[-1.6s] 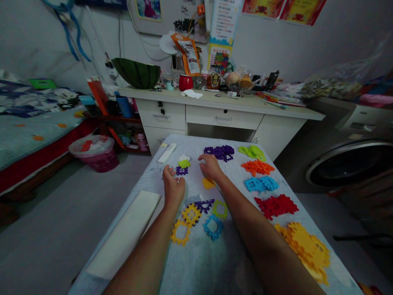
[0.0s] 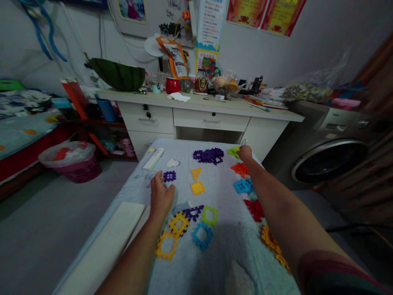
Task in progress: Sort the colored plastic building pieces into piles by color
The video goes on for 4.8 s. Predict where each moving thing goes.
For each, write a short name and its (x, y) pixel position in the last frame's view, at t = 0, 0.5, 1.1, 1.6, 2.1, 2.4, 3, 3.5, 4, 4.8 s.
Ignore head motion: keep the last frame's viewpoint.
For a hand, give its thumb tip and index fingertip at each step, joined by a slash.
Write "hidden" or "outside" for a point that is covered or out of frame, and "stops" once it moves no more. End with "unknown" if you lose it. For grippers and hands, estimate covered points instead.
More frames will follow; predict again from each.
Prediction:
yellow triangle piece: (196, 173) (196, 173) (197, 174) (201, 172) (203, 174) (230, 184) (313, 251) hidden hidden hidden
solid yellow square piece: (197, 188) (197, 188) (197, 188) (197, 188) (197, 188) (197, 188) (197, 188) (197, 188) (198, 188) (231, 206)
left hand: (172, 185)/(163, 172) (172, 186)/(164, 172) (172, 186)/(165, 173) (172, 186)/(166, 173) (172, 186)/(166, 173) (173, 186)/(167, 173) (173, 187)/(168, 174) stops
right hand: (238, 151)/(236, 151) (217, 165)/(212, 162) (203, 175)/(200, 170) (205, 176)/(204, 168) (208, 176)/(206, 169) (235, 183)/(230, 174) (304, 241)/(297, 233) (302, 233)/(292, 225) (210, 210)/(199, 200) (232, 218)/(229, 198)

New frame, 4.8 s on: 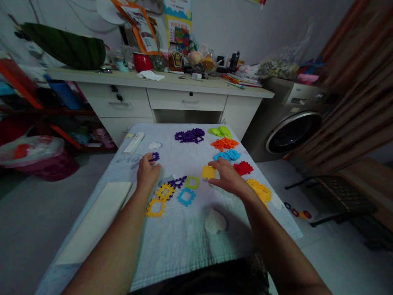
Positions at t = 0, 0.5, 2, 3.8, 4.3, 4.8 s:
solid yellow square piece: (209, 172) (243, 190) (240, 189) hidden hidden hidden
lime green square frame piece: (192, 183) (192, 183) (195, 179) (225, 133) (222, 131) hidden
right hand: (209, 180)/(207, 166) (251, 197)/(242, 182) (199, 187)/(193, 175) (230, 133)/(230, 137) (228, 131)/(227, 138) (231, 125)/(228, 128)

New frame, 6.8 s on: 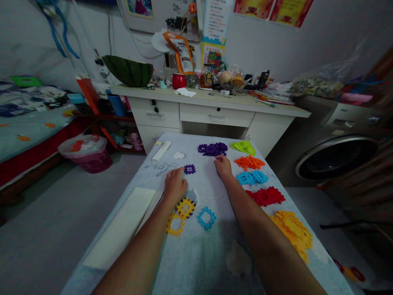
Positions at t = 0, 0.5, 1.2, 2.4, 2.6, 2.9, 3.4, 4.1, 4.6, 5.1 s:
purple lattice square piece: (189, 169) (192, 169) (215, 148) hidden hidden hidden hidden hidden hidden hidden
blue square frame piece: (206, 218) (206, 218) (206, 218) (206, 206) (207, 199) (210, 200) (251, 175) hidden hidden hidden
right hand: (214, 162)/(212, 159) (196, 175)/(192, 164) (217, 150)/(217, 148) (206, 215)/(199, 201) (205, 206)/(202, 188) (207, 207)/(208, 191) (251, 180)/(250, 170) (225, 190)/(222, 182) (190, 219)/(184, 204) (187, 219)/(182, 209)

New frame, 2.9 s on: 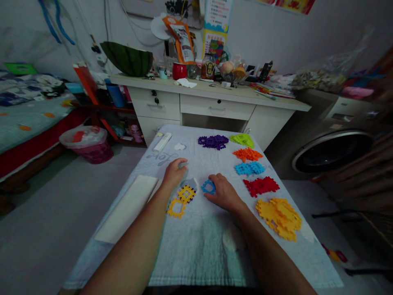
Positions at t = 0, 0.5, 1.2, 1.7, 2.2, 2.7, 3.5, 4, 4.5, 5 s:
blue square frame piece: (209, 188) (248, 166) hidden hidden hidden hidden hidden hidden hidden hidden
yellow square piece with round hole: (186, 194) (186, 194) (186, 194) (186, 194) (184, 193) (189, 187) (286, 208) hidden hidden hidden
yellow square frame piece: (177, 208) (177, 208) (177, 208) (177, 208) (177, 208) (177, 208) (177, 208) (177, 208) (176, 209) (200, 200)
right hand: (207, 194)/(208, 179) (248, 170)/(248, 161) (223, 179)/(221, 171) (190, 204)/(185, 190) (187, 204)/(183, 194) (195, 190)/(192, 189) (296, 203)/(292, 203) (262, 194)/(259, 190) (173, 225)/(176, 203) (204, 212)/(196, 197)

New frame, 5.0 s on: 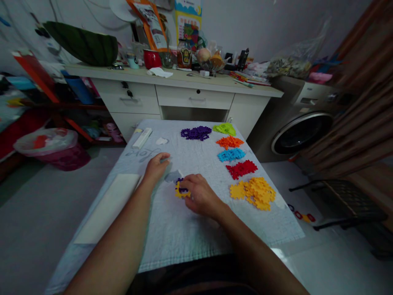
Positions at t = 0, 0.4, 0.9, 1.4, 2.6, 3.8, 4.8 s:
yellow square frame piece: (183, 189) (260, 182) (266, 190) (263, 190) hidden hidden hidden
purple square frame piece: (182, 184) (182, 184) (182, 184) (182, 184) (182, 185) (197, 130) hidden
right hand: (188, 199)/(179, 187) (260, 190)/(253, 175) (265, 195)/(260, 181) (271, 198)/(262, 178) (184, 193)/(181, 180) (200, 132)/(200, 128) (257, 164)/(255, 162)

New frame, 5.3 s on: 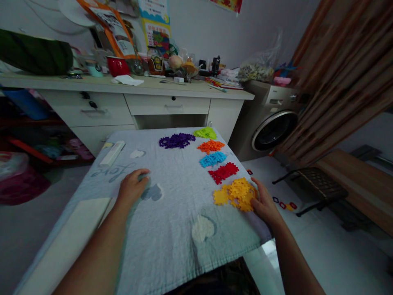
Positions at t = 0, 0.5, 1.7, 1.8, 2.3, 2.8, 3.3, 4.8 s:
right hand: (253, 200)/(250, 179) (241, 203)/(241, 182) (246, 188)/(239, 179) (246, 187)/(238, 181) (250, 184)/(244, 182) (245, 190)/(242, 180) (251, 176)/(249, 175) (212, 205)/(210, 192)

